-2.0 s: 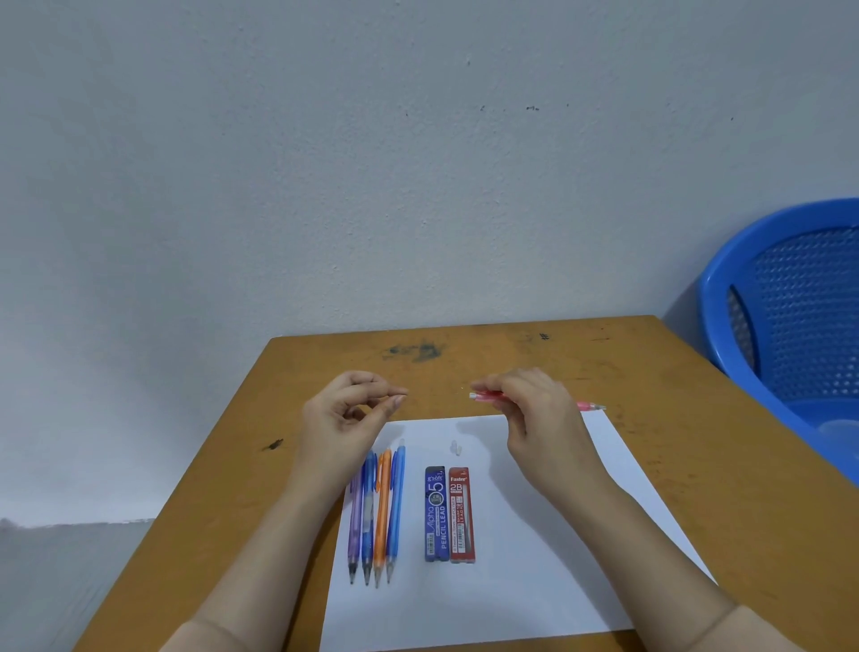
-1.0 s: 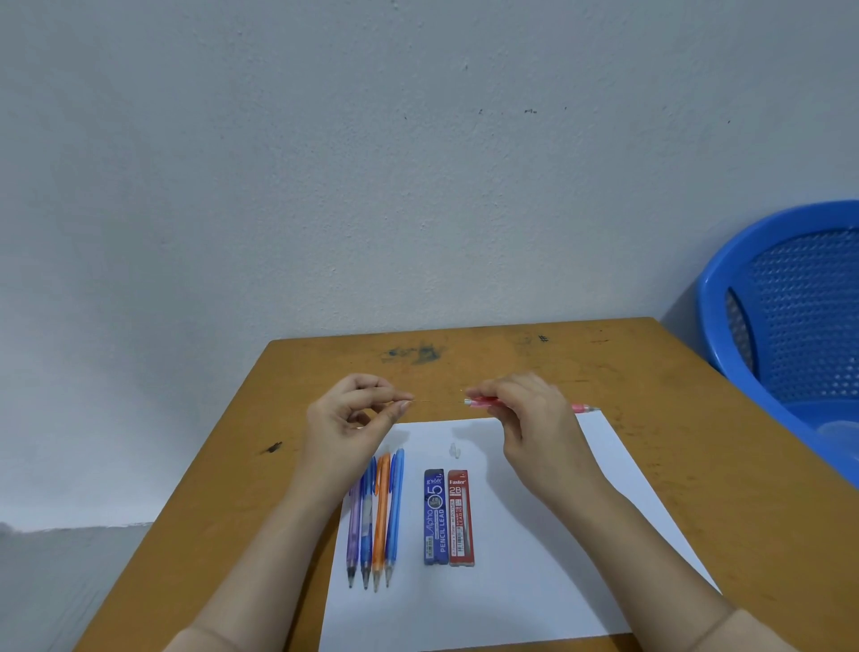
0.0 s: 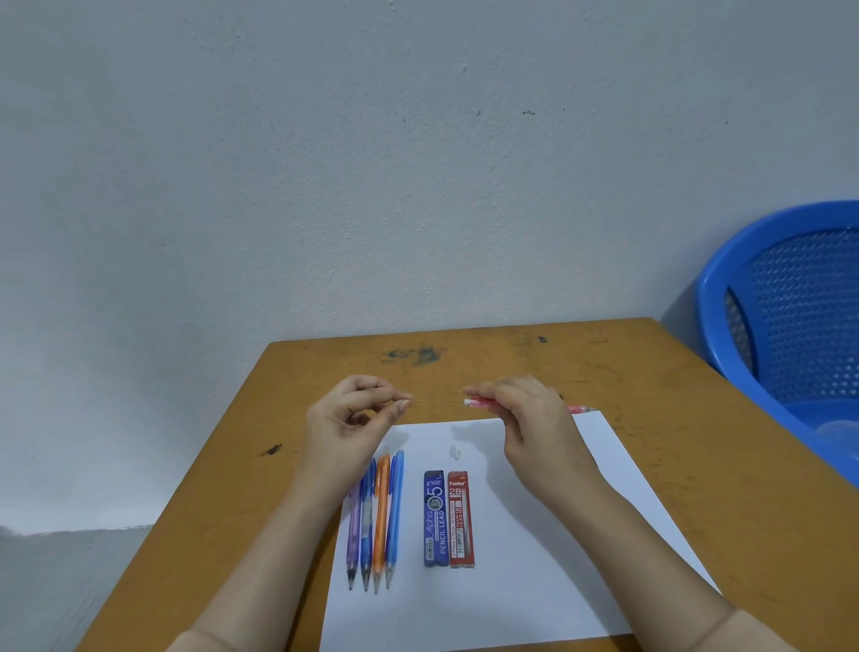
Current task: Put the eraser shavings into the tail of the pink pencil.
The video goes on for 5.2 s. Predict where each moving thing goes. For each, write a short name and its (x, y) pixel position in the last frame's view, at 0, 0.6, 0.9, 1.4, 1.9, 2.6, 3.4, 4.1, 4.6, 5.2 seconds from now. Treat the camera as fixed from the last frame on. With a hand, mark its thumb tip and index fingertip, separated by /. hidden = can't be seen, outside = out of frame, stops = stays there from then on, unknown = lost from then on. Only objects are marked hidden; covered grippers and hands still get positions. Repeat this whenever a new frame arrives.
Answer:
pink mechanical pencil: (530, 406) (527, 410) (527, 411) (528, 409) (527, 409) (524, 412) (494, 409) (440, 407) (410, 397) (410, 400)
left hand: (408, 405)/(412, 397) (405, 405)/(411, 395) (406, 406)/(411, 395) (406, 404)/(412, 395) (405, 404)/(410, 396) (413, 410)/(419, 399) (463, 428)/(453, 378) (440, 421)/(446, 394) (415, 405)/(418, 379) (416, 407)/(419, 381)
right hand: (498, 407)/(465, 392) (504, 413)/(460, 388) (505, 415)/(461, 391) (503, 412)/(461, 391) (494, 404)/(461, 391) (487, 406)/(456, 391) (480, 385)/(481, 359) (488, 379)/(498, 359) (462, 436)/(460, 427) (457, 440)/(459, 440)

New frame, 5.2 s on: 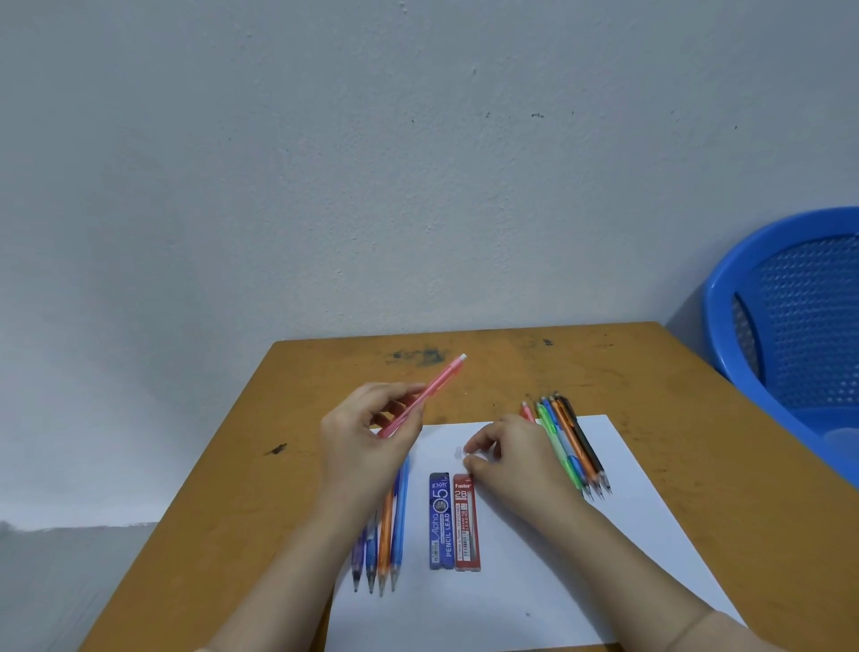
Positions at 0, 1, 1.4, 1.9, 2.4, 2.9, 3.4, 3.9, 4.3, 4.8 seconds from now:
pink mechanical pencil: (417, 402) (432, 414) (435, 414) (435, 416) (433, 415) (412, 402) (418, 408) (418, 408) (431, 414) (433, 414)
clear cap of the pink pencil: (458, 456) (458, 456) (458, 456) (458, 456) (458, 456) (458, 456) (458, 453) (482, 404) (496, 388) (493, 392)
small white eraser of the pink pencil: (463, 452) (493, 386) (494, 386) (492, 389) (490, 390) (462, 377) (469, 385) (472, 383) (486, 390) hidden
left hand: (422, 409)/(426, 383) (431, 422)/(441, 402) (434, 424)/(443, 402) (436, 423)/(444, 405) (432, 421)/(440, 405) (409, 410)/(415, 392) (414, 413)/(419, 397) (415, 415)/(422, 397) (426, 422)/(436, 406) (428, 423)/(438, 407)
right hand: (463, 442)/(464, 443) (496, 387)/(497, 380) (497, 386)/(498, 379) (494, 389)/(494, 383) (487, 391)/(490, 378) (475, 426)/(464, 401) (455, 441)/(453, 440) (486, 398)/(484, 393) (500, 385)/(497, 375) (498, 387)/(495, 378)

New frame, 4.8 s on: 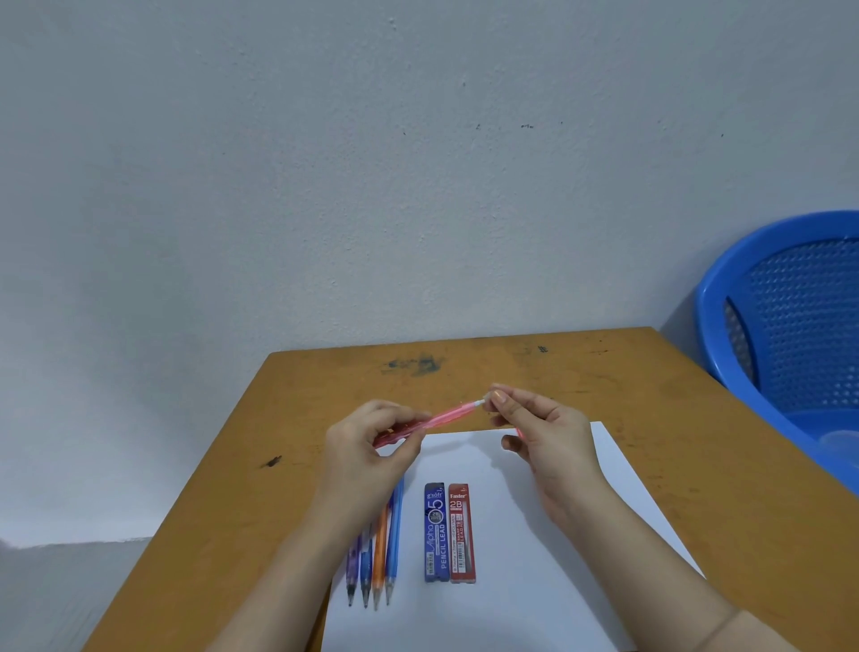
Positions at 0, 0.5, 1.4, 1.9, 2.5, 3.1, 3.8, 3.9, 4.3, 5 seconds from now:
pink mechanical pencil: (427, 423) (428, 423) (440, 428) (513, 423) (519, 425) (521, 422) (520, 420) (518, 415) (505, 400) (529, 447)
clear cap of the pink pencil: (486, 401) (482, 399) (490, 396) (556, 371) (574, 388) (580, 389) (576, 387) (572, 382) (560, 369) (522, 385)
left hand: (422, 433)/(432, 416) (424, 432)/(434, 413) (438, 435)/(444, 414) (463, 459)/(471, 452) (434, 412)/(474, 462) (432, 412)/(473, 462) (432, 411)/(472, 460) (430, 410)/(468, 456) (407, 403)/(443, 440) (345, 428)/(327, 410)
right hand: (491, 395)/(488, 387) (488, 396)/(484, 387) (472, 405)/(467, 408) (545, 369)/(530, 367) (569, 374)/(558, 398) (576, 377)/(565, 401) (577, 373)/(554, 388) (567, 373)/(541, 376) (534, 370)/(515, 363) (514, 418)/(520, 399)

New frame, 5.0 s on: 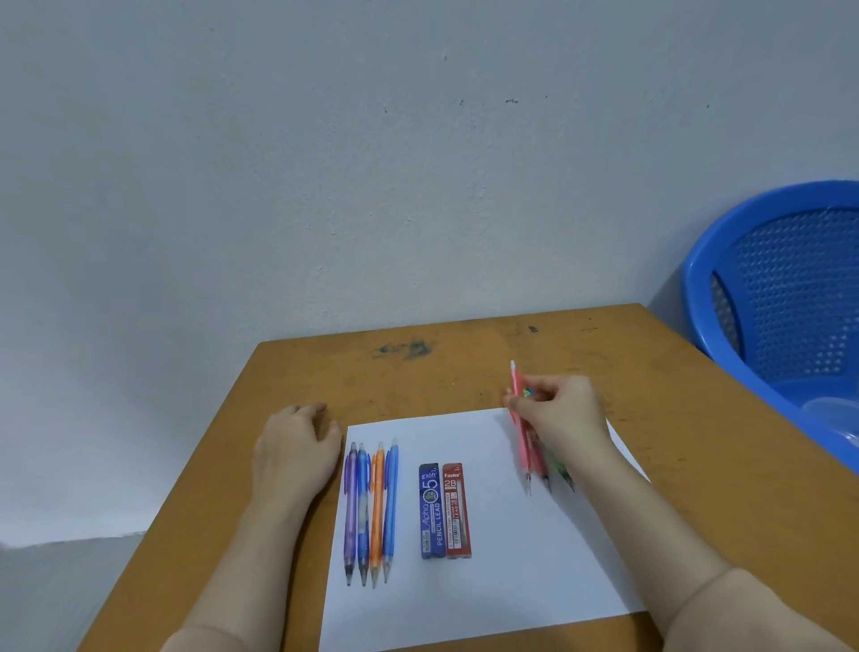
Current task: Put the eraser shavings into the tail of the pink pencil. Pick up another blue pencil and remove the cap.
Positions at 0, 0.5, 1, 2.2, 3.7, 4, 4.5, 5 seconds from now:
light blue mechanical pencil: (391, 508) (391, 508) (391, 508) (391, 508) (423, 442) (450, 424) (452, 409) (438, 412)
clear cap of the pink pencil: (513, 364) (499, 384) hidden (496, 392) hidden hidden hidden hidden
clear cap of the blue pencil: (395, 442) (395, 442) (395, 442) (395, 442) (455, 363) (489, 364) (500, 362) (490, 366)
left hand: (338, 414)/(319, 397) (335, 413)/(313, 395) (336, 414)/(313, 394) (332, 413)/(314, 396) (338, 408)/(322, 387) (393, 397)/(393, 374) (446, 419)/(438, 392) (443, 417)/(438, 400)
right hand: (506, 396)/(511, 378) (509, 408)/(501, 384) (523, 413)/(508, 386) (397, 469)/(400, 422) (431, 416)/(443, 355) (460, 403)/(483, 355) (470, 386)/(497, 355) (471, 383)/(485, 357)

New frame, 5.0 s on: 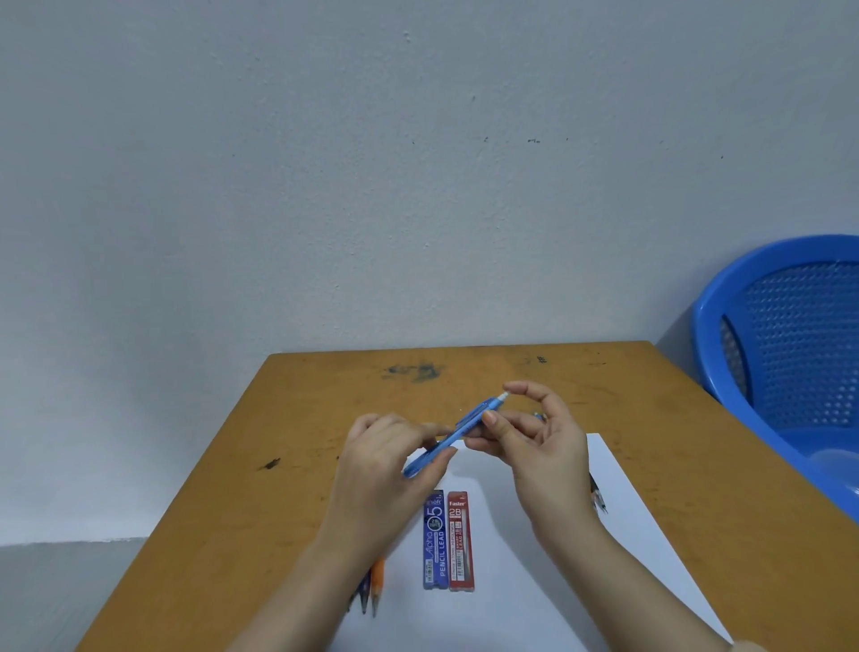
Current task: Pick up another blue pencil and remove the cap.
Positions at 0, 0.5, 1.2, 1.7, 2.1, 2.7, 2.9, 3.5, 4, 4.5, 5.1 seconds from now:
light blue mechanical pencil: (451, 440) (440, 422) (433, 417) (430, 417) (419, 409) (419, 407) (419, 408) (420, 415) (427, 422) (428, 423) (408, 412)
clear cap of the blue pencil: (503, 397) (496, 401) (490, 407) (499, 403) (495, 411) (457, 477) stops
small white eraser of the blue pencil: hidden hidden hidden (488, 403) (474, 392) (472, 389) (472, 388) (476, 400) (484, 412) (487, 413) (508, 402)
left hand: (453, 445)/(449, 427) (432, 428)/(433, 418) (421, 422)/(422, 410) (420, 421)/(421, 411) (407, 416)/(408, 405) (408, 419)/(409, 404) (410, 418)/(408, 406) (412, 421)/(412, 409) (418, 426)/(419, 415) (418, 426)/(419, 414) (398, 416)/(399, 407)
right hand: (484, 412)/(499, 387) (498, 405)/(490, 388) (493, 410)/(484, 400) (506, 403)/(497, 397) (500, 407)/(494, 410) (456, 464)/(454, 471) (453, 465)/(453, 466) (491, 407)/(489, 398) (488, 410)/(485, 405) (490, 408)/(486, 403) (515, 399)/(508, 398)

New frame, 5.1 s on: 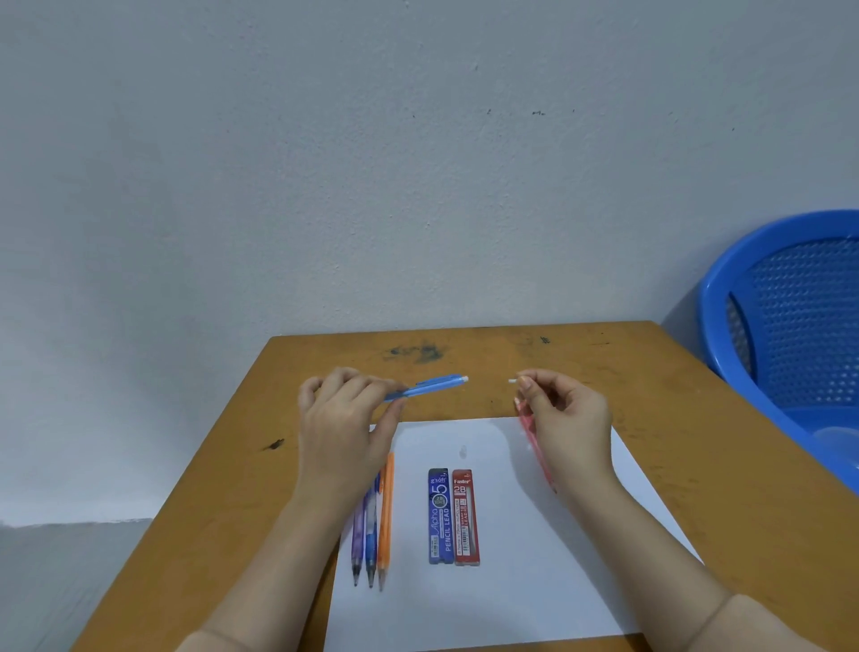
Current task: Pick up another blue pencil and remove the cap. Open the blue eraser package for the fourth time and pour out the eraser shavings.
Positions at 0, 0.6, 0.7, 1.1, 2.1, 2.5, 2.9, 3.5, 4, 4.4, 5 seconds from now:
light blue mechanical pencil: (412, 391) (409, 391) (409, 390) (413, 393) (462, 412) (490, 406) (500, 477) (488, 507) stops
small white eraser of the blue pencil: (513, 380) (471, 452) (470, 453) (471, 453) (470, 456) (470, 456) (470, 456) (470, 456) (470, 456) (470, 456) hidden
left hand: (402, 395)/(402, 386) (402, 394)/(399, 386) (403, 394)/(400, 386) (407, 397)/(404, 389) (457, 415)/(449, 411) (425, 401)/(423, 389) (351, 396)/(340, 377) (358, 413)/(332, 385) stops
right hand: (519, 378)/(512, 377) (480, 439)/(469, 449) (475, 436)/(465, 447) (484, 434)/(472, 446) (480, 390)/(503, 364) (511, 376)/(528, 346) (497, 423)/(483, 399) (476, 444)/(467, 423) (474, 443)/(469, 427) (491, 427)/(470, 417) (423, 546)/(415, 463)

